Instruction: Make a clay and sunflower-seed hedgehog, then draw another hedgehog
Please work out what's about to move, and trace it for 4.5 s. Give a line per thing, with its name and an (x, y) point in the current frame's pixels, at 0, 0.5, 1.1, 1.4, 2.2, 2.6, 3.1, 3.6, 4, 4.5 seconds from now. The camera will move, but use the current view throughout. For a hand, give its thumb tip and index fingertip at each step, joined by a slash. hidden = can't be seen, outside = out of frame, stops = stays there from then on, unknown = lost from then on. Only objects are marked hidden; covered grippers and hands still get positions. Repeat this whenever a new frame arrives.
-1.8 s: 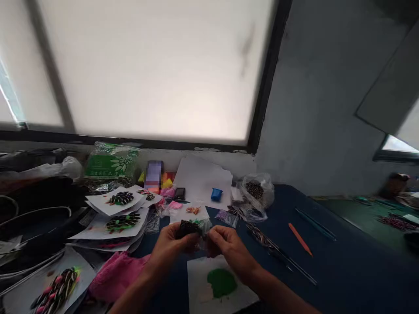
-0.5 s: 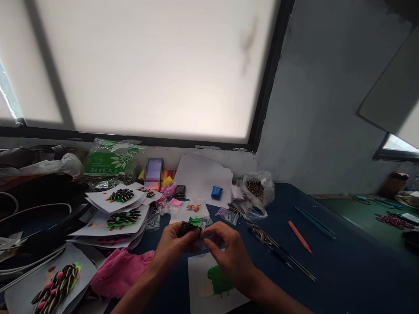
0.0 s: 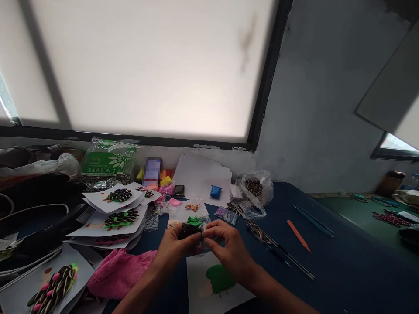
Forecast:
small bag of black clay: (192, 233) (193, 233) (192, 232) (190, 231) (178, 227) (179, 226) (177, 227) stops
left hand: (206, 232)/(200, 230) (207, 234)/(203, 234) (206, 235)/(199, 231) (204, 235)/(196, 232) (183, 228)/(180, 215) (179, 227)/(176, 211) (189, 224)/(195, 224) (196, 249)/(200, 252) stops
right hand: (205, 239)/(199, 242) (207, 238)/(203, 243) (207, 238)/(202, 243) (209, 239)/(210, 240) (204, 230)/(205, 239) (208, 224)/(209, 238) (204, 235)/(215, 252) (214, 263)/(212, 269) (218, 270)/(210, 273) (214, 272)/(211, 277)

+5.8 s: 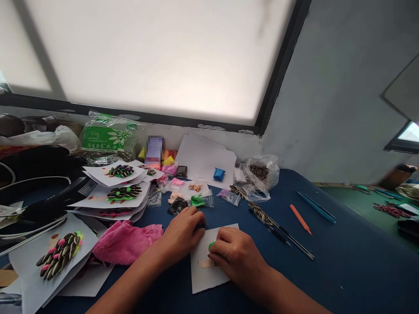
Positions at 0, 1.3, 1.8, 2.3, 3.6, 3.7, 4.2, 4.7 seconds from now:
small bag of black clay: (178, 206) (178, 206) (178, 206) (178, 206) (178, 206) (179, 206) (182, 206) (194, 203)
left hand: (200, 227)/(204, 229) (199, 227)/(203, 228) (200, 228)/(203, 228) (199, 228)/(204, 228) (199, 215)/(204, 220) (190, 206)/(196, 206) (180, 206)/(183, 191) (198, 205)/(193, 205)
right hand: (211, 253)/(214, 257) (219, 257)/(214, 262) (220, 255)/(213, 260) (220, 256)/(212, 262) (226, 235)/(219, 238) (226, 231)/(220, 235) (224, 229)/(221, 234) (220, 218)/(219, 227)

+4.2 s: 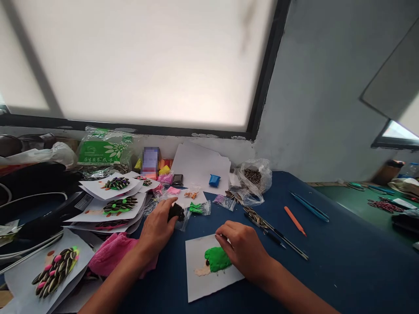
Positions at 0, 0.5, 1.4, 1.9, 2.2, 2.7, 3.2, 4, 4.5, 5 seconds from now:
small bag of black clay: (177, 214) (187, 210) hidden hidden (168, 209) stops
small bag of orange-brown clay bits: (191, 194) (191, 194) (191, 202) (191, 208) (198, 220) (199, 224) (199, 222) (198, 220) stops
left hand: (175, 214)/(178, 199) (192, 212)/(188, 213) (185, 220)/(192, 217) (192, 203)/(191, 207) (205, 219)/(200, 222) (207, 227)/(200, 229) (201, 213)/(198, 217) (200, 209)/(198, 214) (202, 229)/(199, 210) (200, 221)/(192, 207)
right hand: (219, 234)/(215, 240) (214, 224)/(213, 233) (193, 199)/(187, 196) (204, 215)/(199, 212) (203, 211)/(202, 225) (201, 226)/(199, 230) (205, 219)/(210, 220) (205, 210)/(200, 221) (205, 222)/(201, 221) (206, 217)/(201, 220)

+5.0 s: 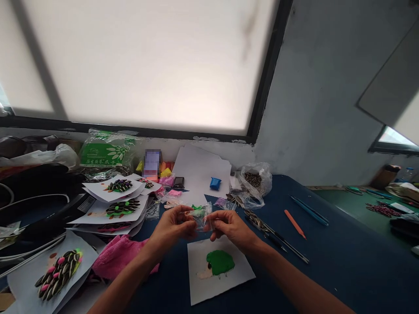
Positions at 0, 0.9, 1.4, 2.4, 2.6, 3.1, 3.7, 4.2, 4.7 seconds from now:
left hand: (203, 223)/(194, 210) (205, 228)/(198, 225) (208, 223)/(200, 226) (208, 226)/(203, 229) (207, 227)/(200, 228) (208, 227)/(199, 227) (207, 224)/(197, 226) (207, 222)/(195, 225) (208, 224)/(204, 224)
right hand: (208, 220)/(203, 223) (204, 223)/(203, 232) (204, 225)/(202, 227) (205, 219)/(206, 233) (203, 226)/(205, 233) (202, 228)/(203, 235) (204, 225)/(201, 231) (204, 224)/(203, 230) (205, 222)/(202, 227)

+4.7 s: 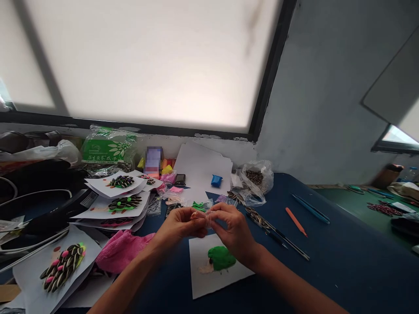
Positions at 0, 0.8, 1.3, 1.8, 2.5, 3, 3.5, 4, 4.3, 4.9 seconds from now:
small bag of orange-brown clay bits: (202, 218) (196, 213) (193, 218) (183, 226) (185, 239) (184, 242) (183, 241) hidden hidden hidden
small brown clay nose ball: hidden hidden hidden hidden (204, 216) hidden hidden hidden hidden (206, 229)
left hand: (210, 220)/(205, 221) (196, 217)/(193, 210) (193, 218)/(192, 213) (196, 207)/(193, 217) (209, 215)/(201, 224) (207, 210)/(200, 226) (206, 206)/(199, 227) (210, 212)/(200, 229) (212, 217)/(203, 228) (212, 218)/(204, 241)
right hand: (207, 219)/(204, 224) (210, 208)/(205, 216) (209, 217)/(206, 220) (208, 213)/(211, 220) (204, 221)/(199, 221) (213, 213)/(211, 223) (215, 218)/(212, 223) (219, 221)/(215, 226) (212, 220)/(208, 217) (204, 227)/(203, 233)

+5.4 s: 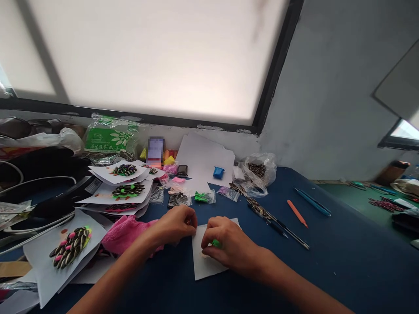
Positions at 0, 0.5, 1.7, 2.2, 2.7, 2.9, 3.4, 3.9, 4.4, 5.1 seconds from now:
small bag of orange-brown clay bits: hidden hidden (192, 212) (210, 209) (209, 206) (205, 204) (189, 206) (188, 199) (181, 208) (182, 210)
left hand: (193, 232)/(195, 230) (192, 231)/(195, 230) (195, 200)/(199, 196) (212, 203)/(209, 202) (208, 204)/(200, 205) (202, 200)/(195, 205) (185, 201)/(181, 202) (185, 200)/(179, 205) (167, 206)/(172, 203) (175, 197)/(177, 192)
right hand: (204, 252)/(201, 254) (204, 252)/(203, 260) (207, 227)/(208, 236) (219, 208)/(219, 218) (220, 205)/(218, 211) (221, 203)/(218, 208) (224, 208)/(220, 210) (223, 209)/(218, 213) stops

